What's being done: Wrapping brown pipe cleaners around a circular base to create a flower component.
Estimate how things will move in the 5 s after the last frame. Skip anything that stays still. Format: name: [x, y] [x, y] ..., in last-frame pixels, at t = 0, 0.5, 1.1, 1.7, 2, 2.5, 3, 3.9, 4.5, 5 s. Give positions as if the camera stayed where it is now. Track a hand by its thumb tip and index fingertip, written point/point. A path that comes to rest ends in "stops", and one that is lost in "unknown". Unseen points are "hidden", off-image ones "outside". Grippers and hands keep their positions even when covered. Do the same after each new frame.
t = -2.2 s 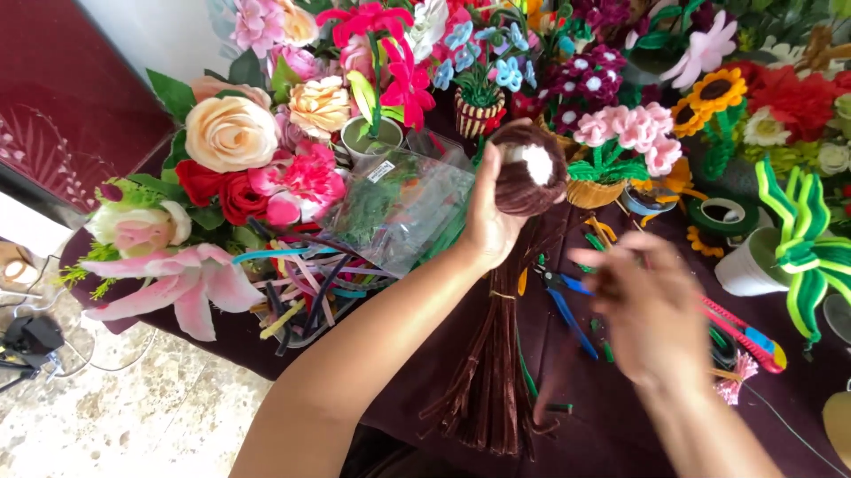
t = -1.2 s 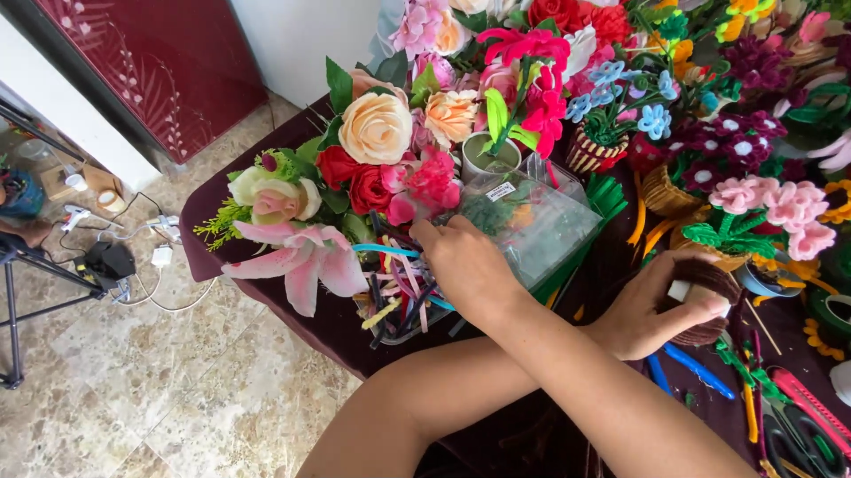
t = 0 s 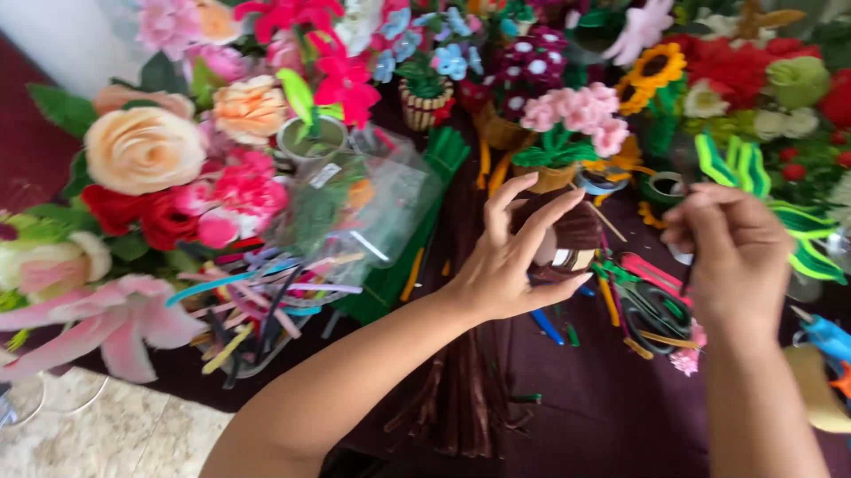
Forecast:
round base wrapped in brown pipe cleaners: [560, 239] [542, 230] [548, 237] [563, 252] [567, 251] [566, 243] [572, 236] [577, 249] [545, 233] [533, 223]
blue-handled wire cutters: [556, 312] [556, 312] [556, 312] [556, 312] [556, 312] [556, 312] [556, 312] [556, 312] [556, 312] [580, 280]
short brown pipe cleaner: [689, 226] [612, 247] [599, 254] hidden hidden hidden [604, 265] [593, 270] [591, 244] [579, 220]
left hand: [583, 277]/[572, 200] [566, 263]/[552, 193] [571, 270]/[565, 196] [563, 279]/[597, 227] [567, 279]/[603, 231] [585, 274]/[583, 204] [597, 272]/[582, 195] [581, 252]/[590, 211] [563, 239]/[556, 202] [541, 221]/[527, 189]
right hand: [694, 196]/[688, 197] [623, 232]/[612, 224] [601, 259]/[603, 250] [605, 284]/[606, 287] [606, 283]/[600, 284] [610, 280]/[598, 265] [595, 276]/[596, 264] [588, 278]/[586, 273] [568, 298]/[585, 296] [575, 298]/[589, 269]

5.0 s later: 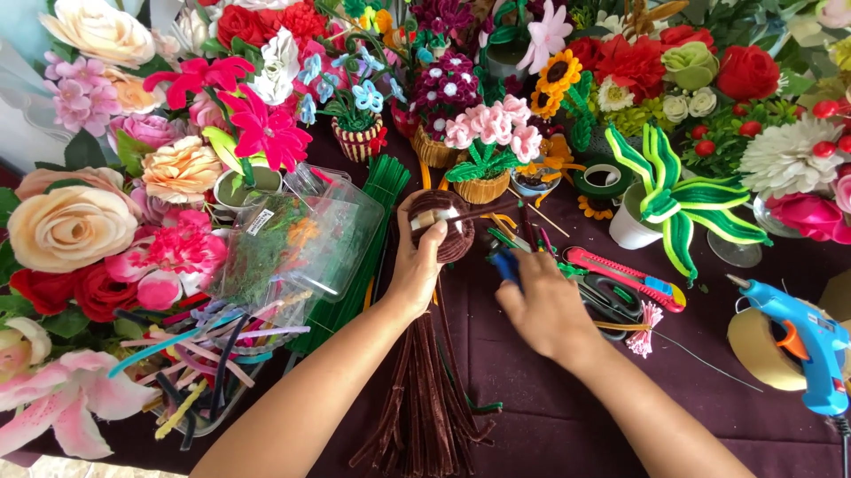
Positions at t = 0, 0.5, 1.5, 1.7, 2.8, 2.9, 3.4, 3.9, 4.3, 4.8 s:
round base wrapped in brown pipe cleaners: [440, 226] [445, 226] [449, 227] [428, 220] [476, 244] [475, 245] [475, 241] [476, 241] [451, 229] [441, 229]
blue-handled wire cutters: [505, 267] [489, 271] [496, 272] [484, 278] [493, 305] stops
left hand: [444, 222]/[428, 194] [457, 230]/[435, 194] [463, 233]/[440, 195] [435, 221]/[409, 192] [494, 271]/[476, 216] [499, 272]/[476, 218] [495, 266]/[471, 213] [493, 270]/[475, 215] [454, 232]/[442, 194] [435, 227]/[438, 201]
right hand: [503, 286]/[512, 254] [494, 273]/[473, 269] [494, 268]/[480, 289] [476, 297]/[497, 272] [507, 258]/[509, 263] [505, 257]/[508, 263] [496, 258]/[501, 257] [493, 260]/[496, 255] [517, 241]/[513, 230] [488, 237]/[485, 229]

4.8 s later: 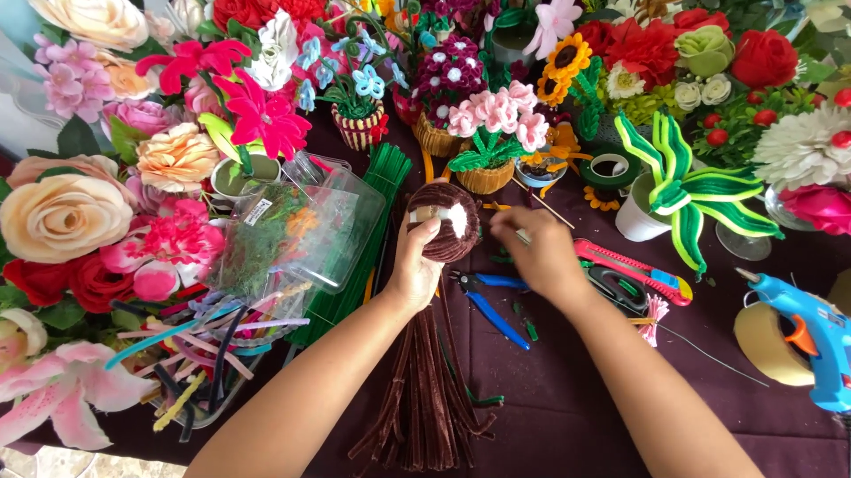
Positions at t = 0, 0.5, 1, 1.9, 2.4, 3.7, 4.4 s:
round base wrapped in brown pipe cleaners: [443, 222] [466, 240] [449, 226] [468, 240] [464, 224] [466, 231] [467, 231]
short brown pipe cleaner: hidden [507, 223] [495, 219] [502, 216] [491, 213] hidden hidden
left hand: [436, 219]/[439, 193] [467, 237]/[478, 217] [442, 224]/[463, 202] [475, 241]/[488, 215] [489, 240]/[468, 190] [480, 258]/[479, 194] [480, 259]/[478, 194]
right hand: [490, 229]/[487, 221] [505, 224]/[504, 209] [496, 237]/[499, 224] [502, 223]/[498, 206] [513, 217]/[500, 208] [503, 237]/[505, 244] [504, 234]/[502, 244]

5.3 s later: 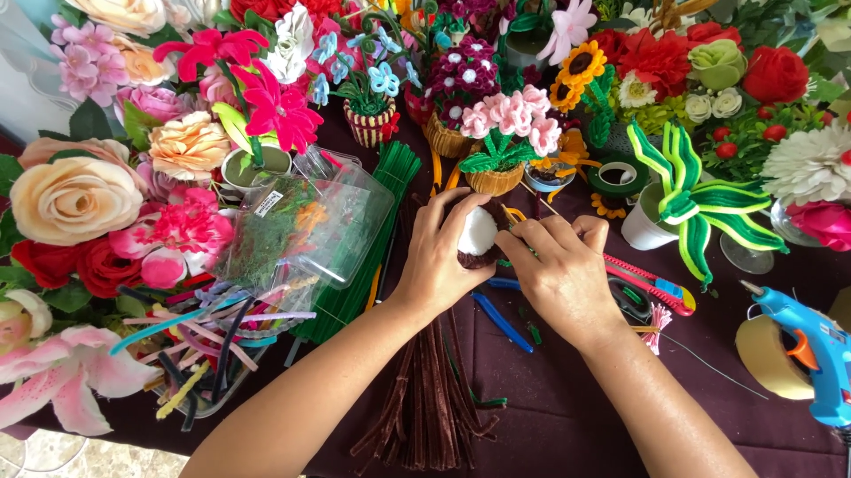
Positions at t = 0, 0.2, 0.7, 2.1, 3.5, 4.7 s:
round base wrapped in brown pipe cleaners: [476, 232] [473, 224] [470, 216] [461, 224] [447, 218] [438, 214]
blue-handled wire cutters: [500, 303] [500, 303] [500, 303] [500, 303] [493, 263] [491, 284]
short brown pipe cleaner: hidden hidden [505, 228] [493, 226] [479, 215] hidden
left hand: [491, 262]/[488, 195] [500, 252]/[472, 184] [499, 243]/[466, 179] [474, 227]/[467, 190] [464, 224]/[438, 187] [452, 224]/[422, 187]
right hand: [515, 238]/[509, 244] [519, 232]/[501, 228] [509, 232]/[504, 230] [510, 262]/[513, 242] [498, 258]/[474, 280] [480, 283]/[497, 255]

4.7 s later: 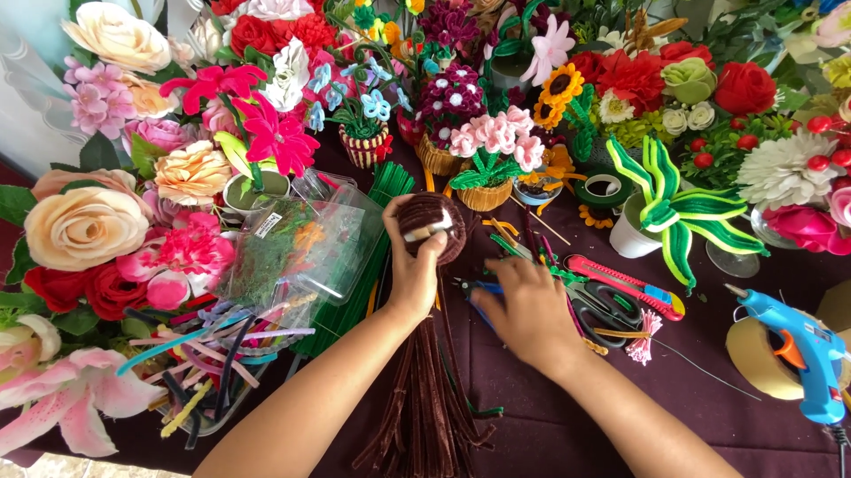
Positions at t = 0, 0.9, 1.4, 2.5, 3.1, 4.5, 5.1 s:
round base wrapped in brown pipe cleaners: [431, 228] [463, 243] [467, 240] [437, 227] [426, 225] [460, 234] [475, 246]
long brown pipe cleaner: hidden hidden hidden hidden [509, 324] [515, 251] hidden
left hand: [444, 238]/[414, 203] [486, 269]/[460, 221] [493, 270]/[469, 228] [439, 218]/[423, 191] [420, 218]/[411, 195] [492, 260]/[447, 189] [492, 274]/[482, 207]
right hand: [474, 294]/[490, 267] [492, 265]/[488, 259] [487, 266]/[490, 259] [461, 360]/[453, 367] [545, 275]/[539, 268] [531, 259]/[526, 247] [518, 261]/[520, 271]

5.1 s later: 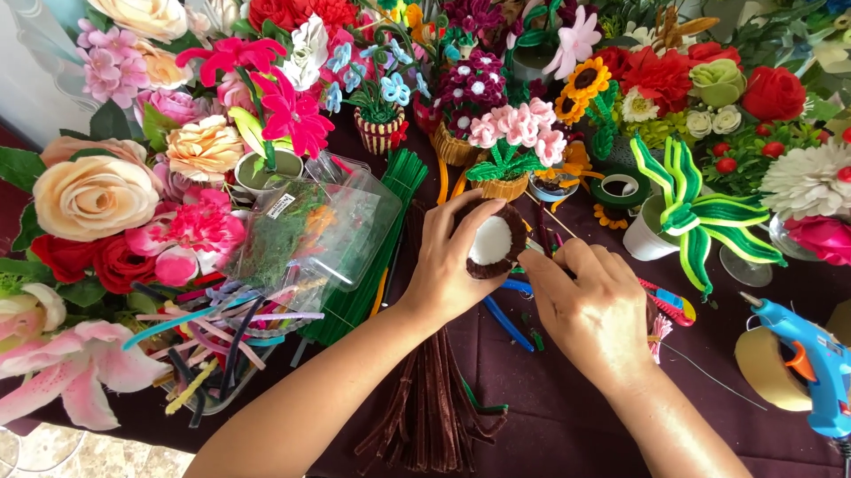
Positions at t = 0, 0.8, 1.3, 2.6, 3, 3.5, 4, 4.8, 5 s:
round base wrapped in brown pipe cleaners: [492, 239] [487, 233] [480, 223] [491, 247] [457, 217] [450, 214] [455, 219] stops
blue-handled wire cutters: [507, 304] [507, 304] [507, 304] [507, 304] [507, 304] [511, 269] [512, 262] [516, 266] [516, 269]
long brown pipe cleaner: hidden hidden [521, 243] [519, 254] [509, 191] [522, 181] [527, 200] [531, 212] [532, 214]
left hand: [506, 268]/[503, 199] [513, 260]/[488, 190] [517, 262]/[477, 184] [505, 266]/[507, 210] [455, 200]/[465, 183] [442, 204]/[442, 181] [459, 217]/[450, 184] [475, 230]/[460, 184] [474, 229]/[460, 184]
right hand: [537, 256]/[538, 266] [526, 257]/[512, 252] [525, 253]/[513, 244] [516, 262]/[513, 257] [488, 310]/[495, 297] [511, 294]/[515, 264] [505, 270]/[490, 259] [509, 265]/[491, 263] [501, 261]/[488, 277]

